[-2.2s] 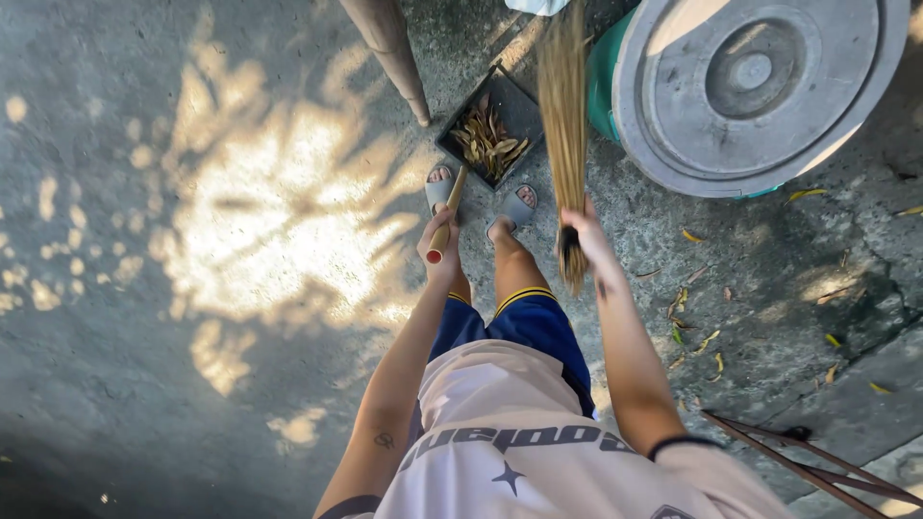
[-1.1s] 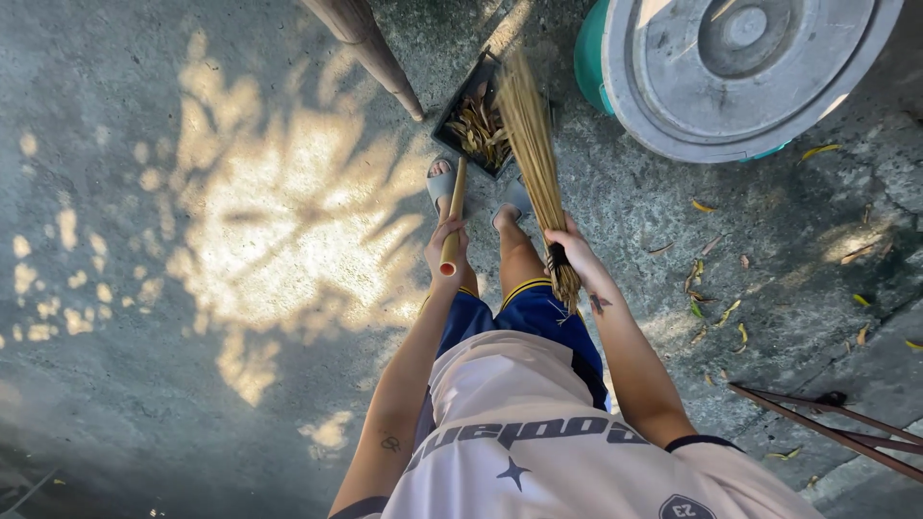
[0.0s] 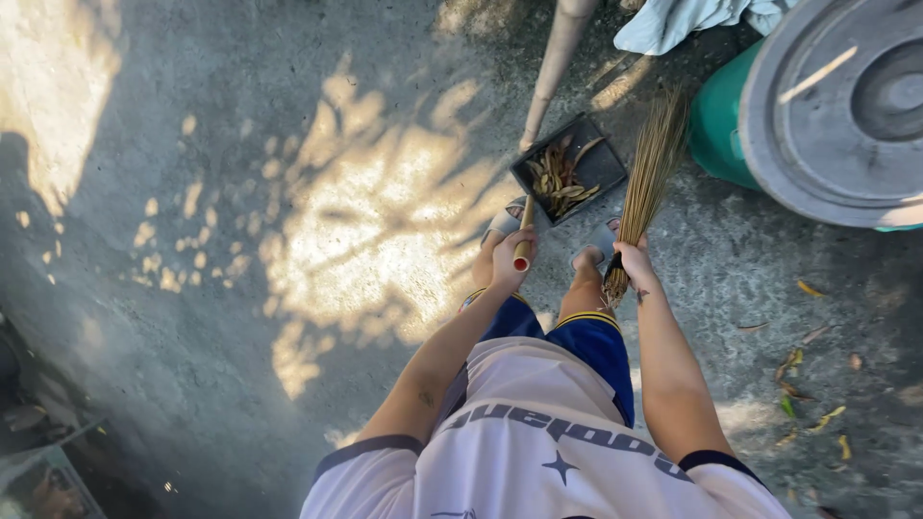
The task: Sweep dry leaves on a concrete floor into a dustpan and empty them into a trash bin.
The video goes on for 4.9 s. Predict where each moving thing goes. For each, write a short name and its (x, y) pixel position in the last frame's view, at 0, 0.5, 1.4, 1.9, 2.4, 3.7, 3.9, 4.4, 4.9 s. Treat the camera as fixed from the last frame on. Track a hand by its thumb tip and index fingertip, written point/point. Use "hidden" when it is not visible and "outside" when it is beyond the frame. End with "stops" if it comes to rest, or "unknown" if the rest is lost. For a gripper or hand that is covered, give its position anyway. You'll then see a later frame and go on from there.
straw stick broom: (645, 195) (587, 290) (631, 437) (723, 423) (714, 418) (589, 305) (636, 284) (602, 303) (570, 353)
black long-handled dustpan: (565, 173) (554, 204) (686, 336) (779, 383) (797, 388) (703, 290) (714, 283) (709, 268) (661, 348)
pile of dry leaves: (557, 177) (549, 206) (684, 331) (783, 377) (799, 383) (708, 284) (716, 280) (714, 262) (665, 343)
left hand: (535, 247)/(534, 239) (487, 254)/(489, 247) (618, 284)/(619, 289) (713, 340)/(717, 345) (731, 352)/(738, 357) (700, 190)/(706, 195) (694, 198)/(701, 202) (675, 175)/(683, 179) (654, 255)/(658, 258)
right hand: (616, 241)/(630, 224) (557, 334)/(571, 320) (599, 446)/(608, 438) (688, 420)/(691, 413) (672, 422)/(692, 421) (577, 288)/(567, 276) (601, 280)/(597, 269) (584, 282)/(575, 273) (542, 338)/(541, 336)

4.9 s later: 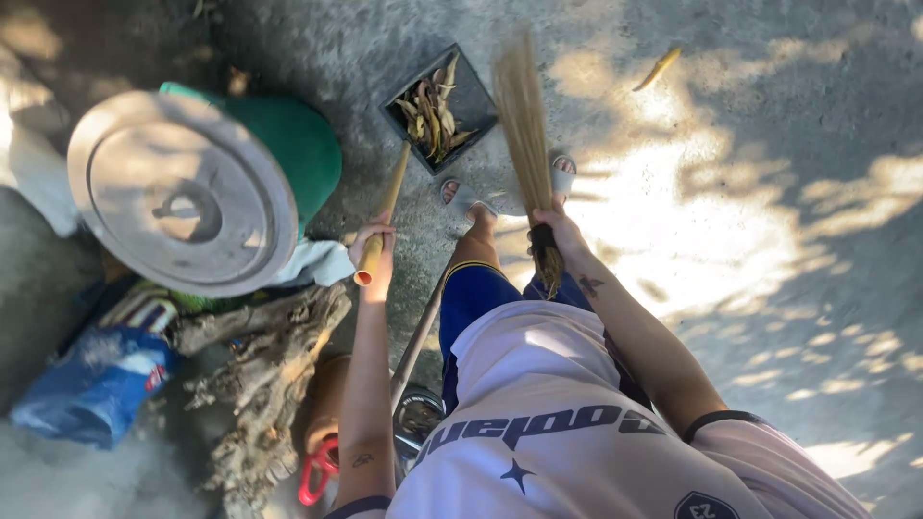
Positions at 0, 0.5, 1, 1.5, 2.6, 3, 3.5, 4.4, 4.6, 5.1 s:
straw stick broom: (529, 159) (759, 115) (730, 97) (797, 35) (694, 23) outside outside outside outside outside
black long-handled dustpan: (438, 111) (691, 12) outside outside outside outside outside outside outside outside
pile of dry leaves: (431, 115) (681, 8) outside outside outside outside outside outside outside outside
long yellow leaf: (658, 68) (658, 68) (658, 68) (658, 68) (641, 29) hidden hidden hidden hidden hidden
left hand: (391, 228)/(389, 229) (617, 106)/(619, 103) (695, 67)/(697, 64) (605, 54)/(609, 52) outside outside outside (349, 48)/(345, 46) (334, 26)/(329, 28) (320, 19)/(314, 17)
right hand: (537, 212)/(543, 191) (739, 149)/(732, 151) (731, 156)/(719, 145) (790, 93)/(773, 89) (683, 52)/(666, 71) (743, 40)/(725, 53) outside outside outside outside

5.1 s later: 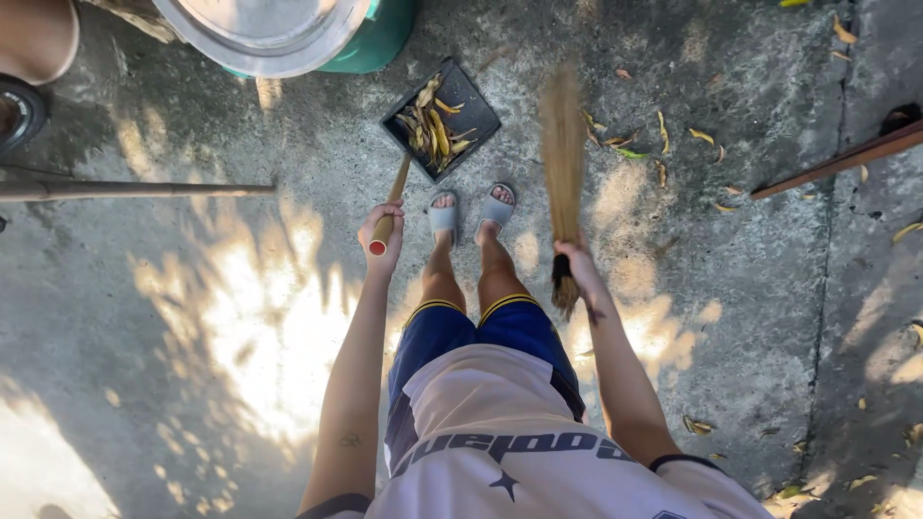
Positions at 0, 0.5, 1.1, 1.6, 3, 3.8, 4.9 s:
straw stick broom: (564, 187) (492, 191) (523, 89) (559, 129) outside outside outside
black long-handled dustpan: (440, 123) (444, 125) (418, 108) (457, 77) outside outside outside
pile of dry leaves: (431, 127) (442, 129) (409, 111) (451, 79) outside outside outside
left hand: (400, 212)/(400, 210) (417, 195)/(416, 192) (379, 201)/(378, 200) (402, 178)/(402, 178) (466, 88)/(466, 85) (540, 30)/(537, 28) (520, 40)/(521, 36)
right hand: (555, 243)/(563, 220) (498, 248)/(506, 227) (512, 142)/(520, 131) (583, 197)/(589, 169) outside outside outside

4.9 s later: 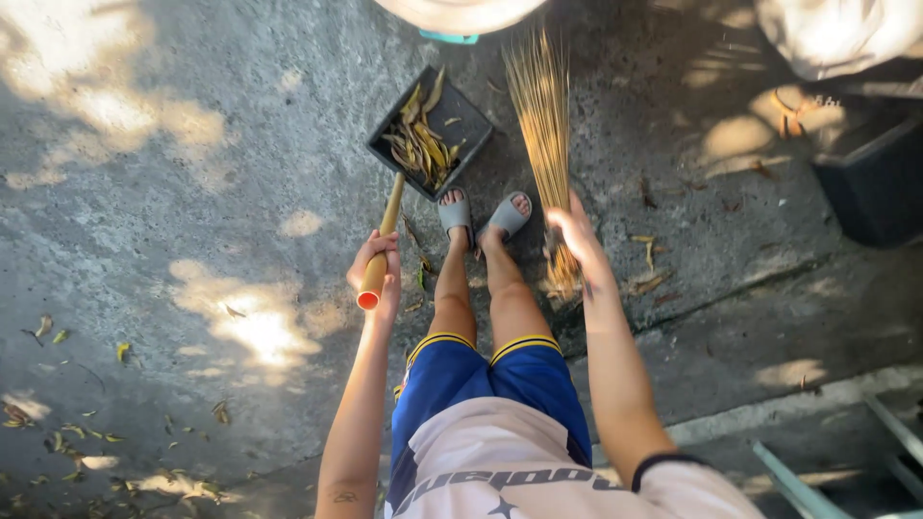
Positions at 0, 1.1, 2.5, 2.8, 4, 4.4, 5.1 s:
straw stick broom: (548, 151) (545, 160) (421, 146) (379, 238) (446, 249) (471, 210) (444, 215)
black long-handled dustpan: (428, 136) (388, 157) (336, 191) (315, 205) (355, 149) (368, 160) (378, 153)
pile of dry leaves: (418, 138) (349, 172) (276, 221) (251, 241) (299, 167) (306, 177) (311, 170)
left hand: (388, 244)/(391, 244) (337, 251)/(337, 250) (289, 317)/(288, 314) (277, 305)/(277, 305) (313, 265)/(307, 262) (316, 267)/(310, 261) (339, 261)/(334, 252)
right hand: (550, 205)/(558, 177) (528, 221)/(541, 203) (447, 211)/(446, 186) (430, 291)/(422, 261) (471, 322)/(477, 292) (481, 252)/(480, 248) (461, 272)/(460, 249)

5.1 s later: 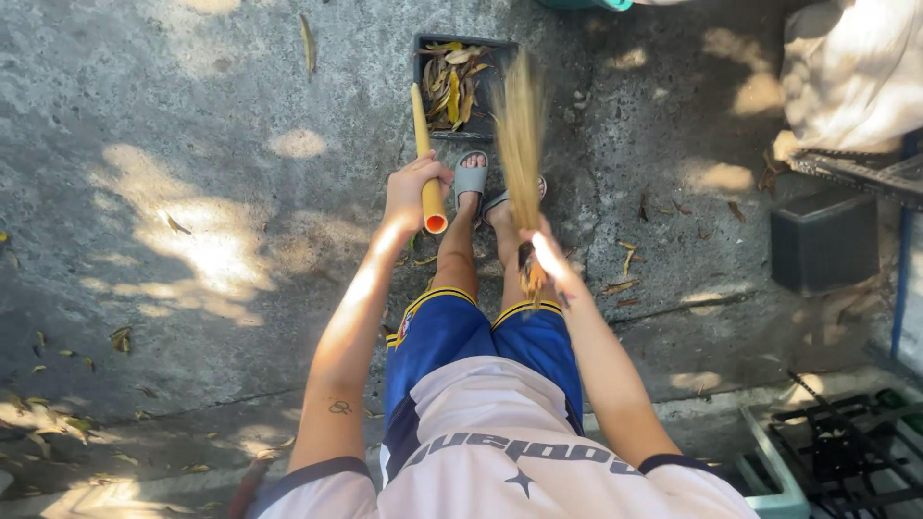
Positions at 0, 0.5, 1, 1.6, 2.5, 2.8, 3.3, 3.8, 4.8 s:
straw stick broom: (522, 173) (449, 162) (330, 124) (390, 206) (494, 69) (528, 54) (520, 66) (528, 73) (611, 10)
black long-handled dustpan: (461, 89) (367, 136) (281, 202) (279, 179) (442, 33) outside stops
pile of dry leaves: (451, 82) (385, 137) (305, 202) (303, 177) (428, 44) (434, 35) (444, 21) (454, 6) (454, 6)
left hand: (444, 190)/(444, 179) (334, 304)/(332, 303) (299, 326)/(296, 325) (298, 315)/(297, 316) (444, 150)/(432, 136) (434, 183)/(433, 138) outside outside outside
right hand: (525, 233)/(526, 211) (493, 241)/(498, 199) (351, 159)/(338, 125) (457, 268)/(456, 232) (531, 142)/(530, 114) (566, 118)/(553, 105) (527, 116)/(511, 135) (545, 26)/(520, 33) (635, 19)/(599, 22)

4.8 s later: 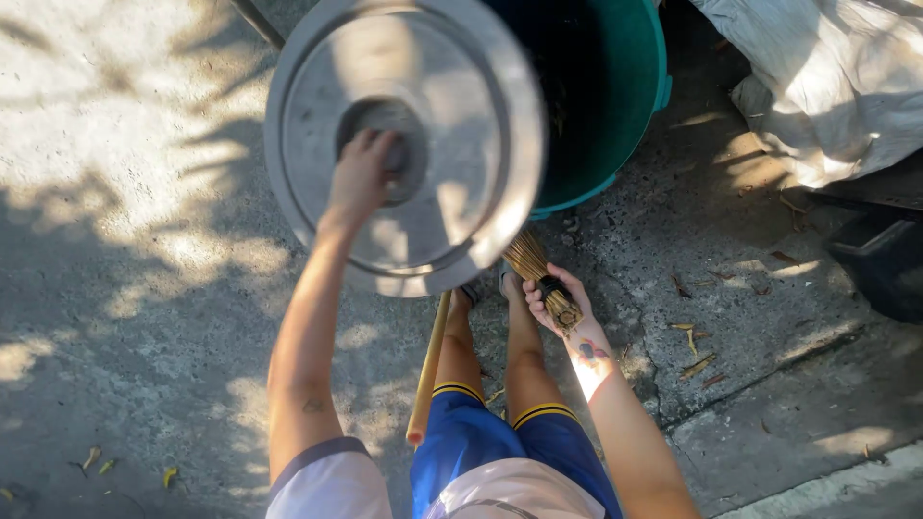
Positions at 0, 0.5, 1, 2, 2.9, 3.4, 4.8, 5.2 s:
straw stick broom: (531, 262) (509, 253) (496, 245) (476, 251) (473, 310) (479, 406) (506, 385) (486, 303)
black long-handled dustpan: (437, 324) (437, 324) (437, 324) (437, 324) (414, 236) (404, 320) (408, 351) (409, 367)
round gray bin lid: (401, 144) (326, 180) (357, 162) (432, 149) (427, 130) stops
pile of dry leaves: (440, 222) (440, 222) (440, 222) (440, 222) (429, 232) (408, 285) (424, 308) (420, 329)
left hand: (388, 179)/(393, 131) (334, 197)/(313, 175) (353, 152)/(351, 138) (403, 142)/(408, 124) (465, 388)/(465, 388) (462, 455)/(462, 457) (425, 390)/(433, 386) (423, 384)/(425, 386)
right hand: (551, 263)/(526, 272) (555, 277)/(531, 290) (551, 287)/(527, 303) (518, 285)/(495, 299) (499, 338)/(487, 354) (520, 439)/(511, 452) (565, 450)/(555, 409) (512, 351)/(507, 329)

